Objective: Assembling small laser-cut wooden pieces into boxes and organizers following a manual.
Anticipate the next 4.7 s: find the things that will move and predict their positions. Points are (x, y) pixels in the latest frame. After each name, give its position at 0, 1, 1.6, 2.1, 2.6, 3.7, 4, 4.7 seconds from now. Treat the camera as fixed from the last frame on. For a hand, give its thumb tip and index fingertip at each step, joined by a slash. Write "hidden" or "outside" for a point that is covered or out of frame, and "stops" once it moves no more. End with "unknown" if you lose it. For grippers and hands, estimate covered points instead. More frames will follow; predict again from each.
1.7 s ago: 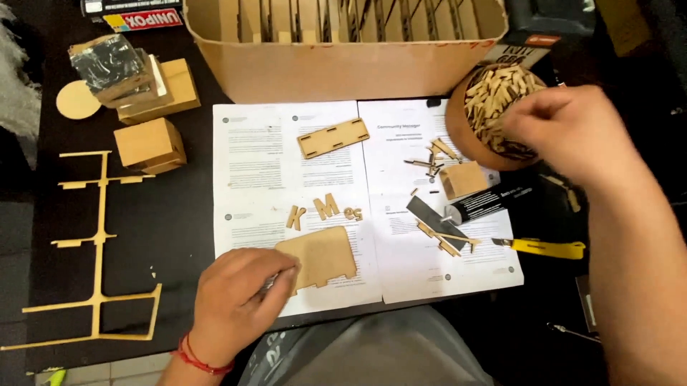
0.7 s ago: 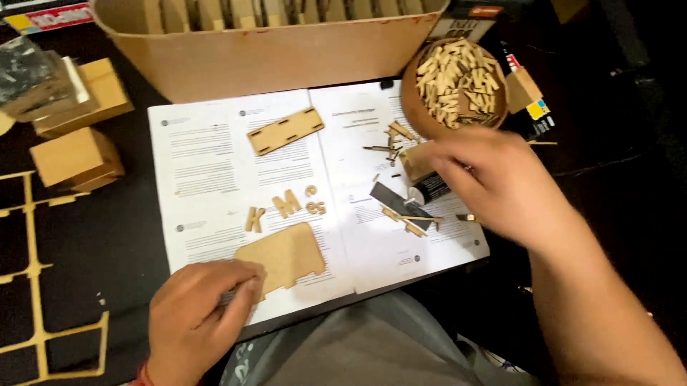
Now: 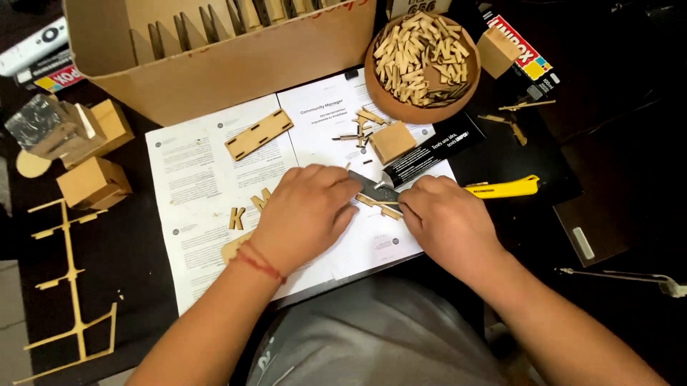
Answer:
thin wooden stick: (386, 204) (401, 205) (396, 208) (388, 207) (386, 203) (385, 200) (391, 196) (354, 187)
left hand: (350, 208)/(356, 190) (354, 193)/(356, 188) (385, 170)/(390, 163) (404, 163)/(408, 169) (405, 166)/(407, 169) (404, 167)/(404, 168) (390, 108)/(401, 109) (207, 241)/(211, 239)
right hand: (403, 207)/(402, 200) (418, 213)/(415, 206) (406, 214)/(409, 215) (403, 217)/(401, 214) (401, 218)/(398, 208) (404, 207)/(402, 207) (409, 208)/(409, 203) (372, 192)/(363, 176)

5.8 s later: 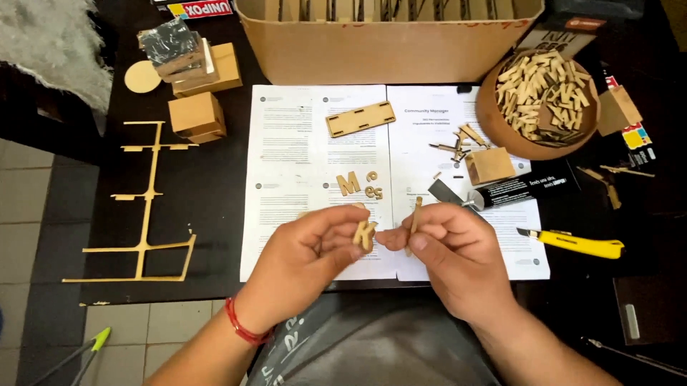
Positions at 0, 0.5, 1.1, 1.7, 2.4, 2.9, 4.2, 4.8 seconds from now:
wooden letter K: (364, 234) (366, 243) (349, 243) (356, 251) (357, 263) (354, 260) (354, 269) (353, 271)
thin wooden stick: (414, 223) (417, 240) (378, 254) (381, 253) (394, 261) (390, 277) (389, 277) (390, 267)
left hand: (360, 253)/(367, 217) (373, 266)/(369, 235) (350, 265)/(354, 223) (355, 275)/(357, 228) (357, 287)/(363, 244) (356, 286)/(359, 241) (358, 291)/(361, 249) (354, 294)/(358, 249)
right hand: (413, 237)/(411, 231) (418, 257)/(410, 250) (396, 267)/(382, 258) (400, 267)/(391, 257) (430, 260)/(411, 258) (429, 275)/(407, 272) (426, 277)/(407, 276) (422, 273)/(407, 265)

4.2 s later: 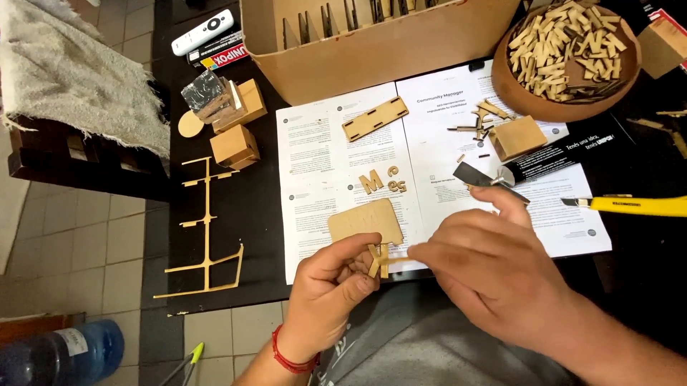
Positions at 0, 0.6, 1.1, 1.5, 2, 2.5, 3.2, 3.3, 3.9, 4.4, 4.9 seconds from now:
wooden letter K: (379, 261) (377, 262) (378, 259) (376, 259) (374, 260) (388, 271) (389, 274) (389, 274) (388, 278) (391, 284) (385, 280)
thin wooden stick: (398, 259) (398, 250) (392, 259) (393, 274) (403, 279) (402, 256) (406, 258) (402, 265) (405, 269) (407, 268) (410, 290)
left hand: (377, 278)/(378, 239) (373, 281)/(375, 240) (378, 284)/(369, 241) (380, 284)/(364, 241) (379, 282)/(364, 242) (378, 285)/(383, 244) (376, 291)/(383, 249) (377, 290)/(384, 249) (377, 294)/(386, 254) (379, 299)/(387, 259) (375, 298)/(381, 255)
right hand: (435, 256)/(414, 256) (431, 253)/(413, 246) (424, 263)/(406, 262) (427, 279)/(410, 271) (447, 282)/(423, 274) (443, 244)/(425, 248) (444, 249)/(423, 250) (441, 253)/(422, 254) (442, 252)/(420, 257) (450, 260)/(423, 262) (448, 287)/(426, 286)

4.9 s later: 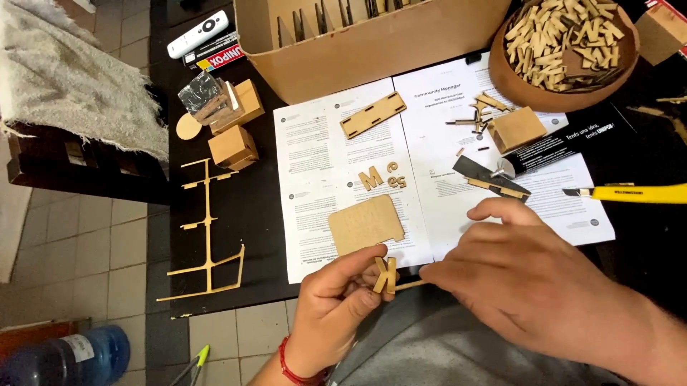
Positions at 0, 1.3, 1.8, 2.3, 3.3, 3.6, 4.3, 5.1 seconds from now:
wooden letter K: (385, 276) (376, 275) (370, 276) (366, 260) (350, 266) (347, 268) (342, 252) (340, 253)
thin wooden stick: (410, 284) (392, 276) (392, 296) (439, 284) (373, 285) (474, 241) (503, 184) (506, 176)
left hand: (376, 293)/(381, 251) (379, 298)/(371, 254) (378, 298)/(356, 262) (366, 279)/(350, 243) (360, 289)/(334, 252) (358, 292)/(331, 254) (345, 267)/(324, 240) (344, 268)/(324, 239)
right hand: (449, 280)/(426, 280) (431, 272)/(413, 272) (431, 297)/(414, 297) (456, 277)/(431, 276) (412, 304)/(396, 290) (507, 251)/(493, 243) (522, 205)/(522, 198) (530, 182)/(530, 181)

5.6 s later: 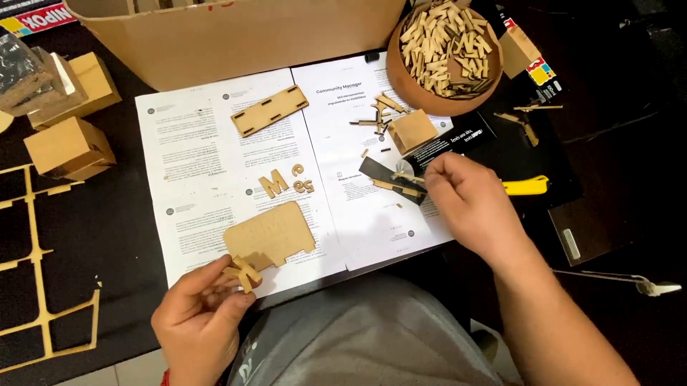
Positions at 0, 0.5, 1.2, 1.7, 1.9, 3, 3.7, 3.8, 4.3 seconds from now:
thin wooden stick: (412, 178) (420, 163) (418, 174) (417, 178) (409, 169) (399, 199) (400, 192) (401, 191) (361, 236)
right hand: (435, 178)/(432, 191) (442, 164)/(439, 168) (442, 177)/(436, 179) (434, 194)/(430, 190) (422, 179)/(421, 178) (416, 210)/(415, 223) (417, 206)/(413, 211) (418, 205)/(414, 210) (382, 250)/(383, 252)

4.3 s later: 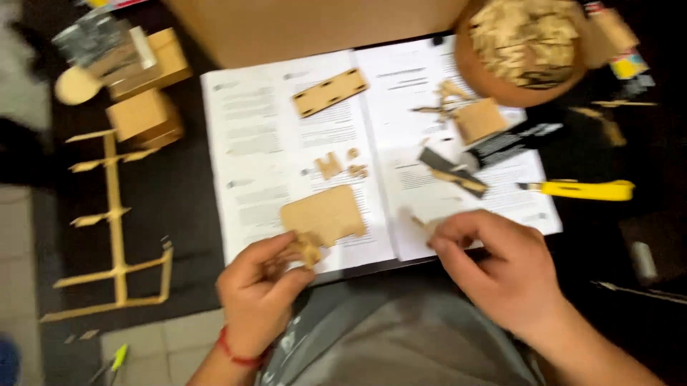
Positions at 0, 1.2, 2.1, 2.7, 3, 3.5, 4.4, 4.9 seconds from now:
wooden letter K: (306, 249) (306, 258) (302, 268) (307, 270) (306, 270) (305, 221) (316, 212) (307, 208)
thin wooden stick: (421, 224) (330, 276) (335, 279) (337, 265) (341, 256) (349, 214) (349, 214) (327, 238)
left hand: (311, 270)/(288, 237) (310, 281)/(288, 242) (307, 285)/(287, 248) (312, 286)/(291, 250) (311, 286)/(293, 247) (309, 237)/(306, 207) (326, 222)/(314, 192) (299, 220)/(298, 200)
right hand: (442, 241)/(443, 243) (356, 273)/(356, 282) (369, 263)/(363, 280) (373, 255)/(362, 269) (367, 247)/(367, 263) (363, 218)/(356, 213) (368, 219)/(356, 212) (343, 234)/(326, 219)

